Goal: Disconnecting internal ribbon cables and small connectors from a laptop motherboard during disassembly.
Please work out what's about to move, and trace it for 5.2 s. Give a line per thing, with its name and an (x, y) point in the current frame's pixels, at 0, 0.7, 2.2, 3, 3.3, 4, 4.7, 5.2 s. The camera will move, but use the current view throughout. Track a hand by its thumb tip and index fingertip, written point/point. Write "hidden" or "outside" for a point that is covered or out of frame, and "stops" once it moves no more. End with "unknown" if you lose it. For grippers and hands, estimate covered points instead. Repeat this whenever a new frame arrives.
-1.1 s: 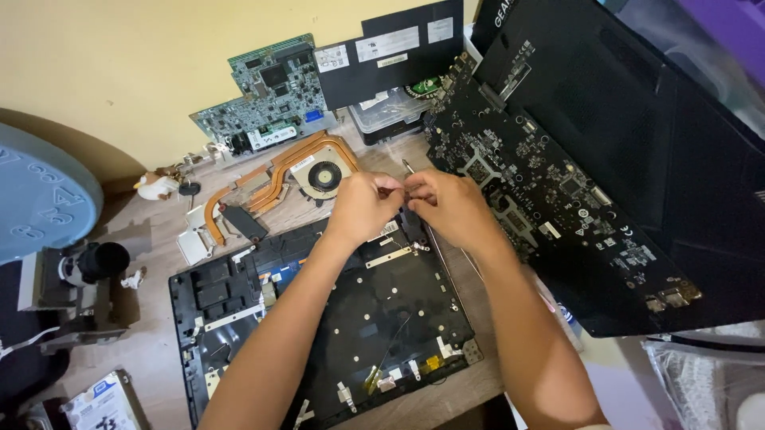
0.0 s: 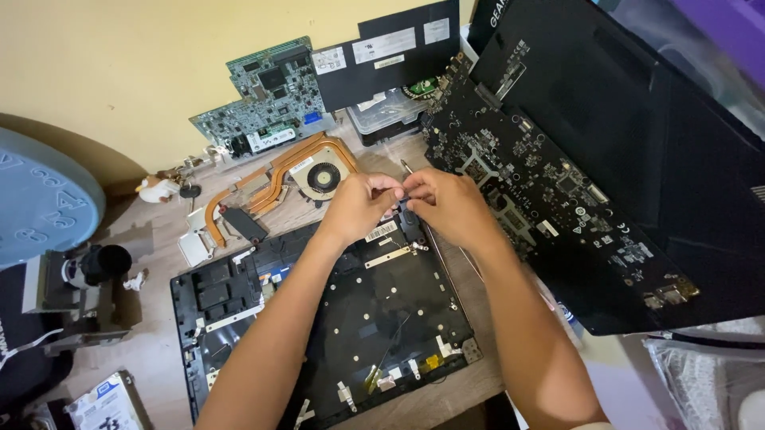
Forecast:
small black and blue-grey laptop speaker module: (408, 213) (400, 202) (318, 262) stops
left hand: (398, 197)/(405, 192) (407, 214)/(402, 191) (307, 270)/(320, 245) (315, 270)/(326, 247) (314, 270)/(326, 247) (313, 269)/(324, 246) stops
right hand: (412, 206)/(404, 189) (409, 191)/(401, 187) (347, 244)/(340, 249) stops

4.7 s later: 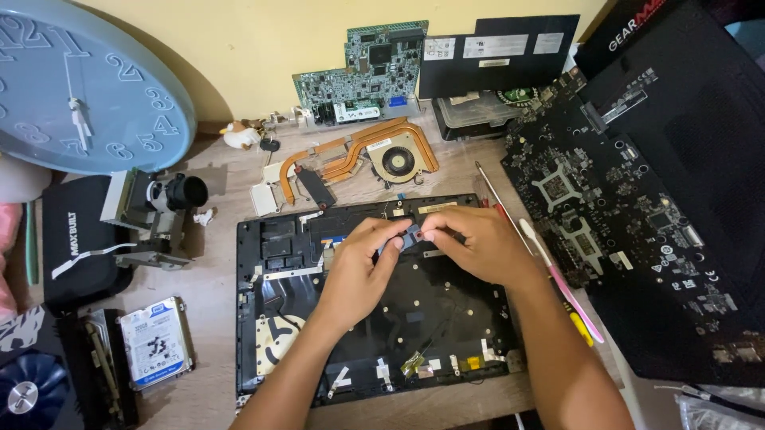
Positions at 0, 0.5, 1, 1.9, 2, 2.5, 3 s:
small black and blue-grey laptop speaker module: (403, 239) (402, 236) (382, 229) (398, 231) (396, 234) (472, 212) (481, 217)
left hand: (395, 244)/(409, 225) (397, 242)/(408, 219) (375, 224)/(377, 204) (389, 232)/(377, 214) (382, 232)/(370, 204) (471, 207)/(458, 181) (480, 215)/(468, 191)
right hand: (428, 231)/(423, 233) (429, 231)/(422, 230) (428, 233)/(417, 225) (421, 252)/(414, 219) (457, 217)/(445, 192) (498, 204)/(488, 187) (499, 216)/(488, 199)

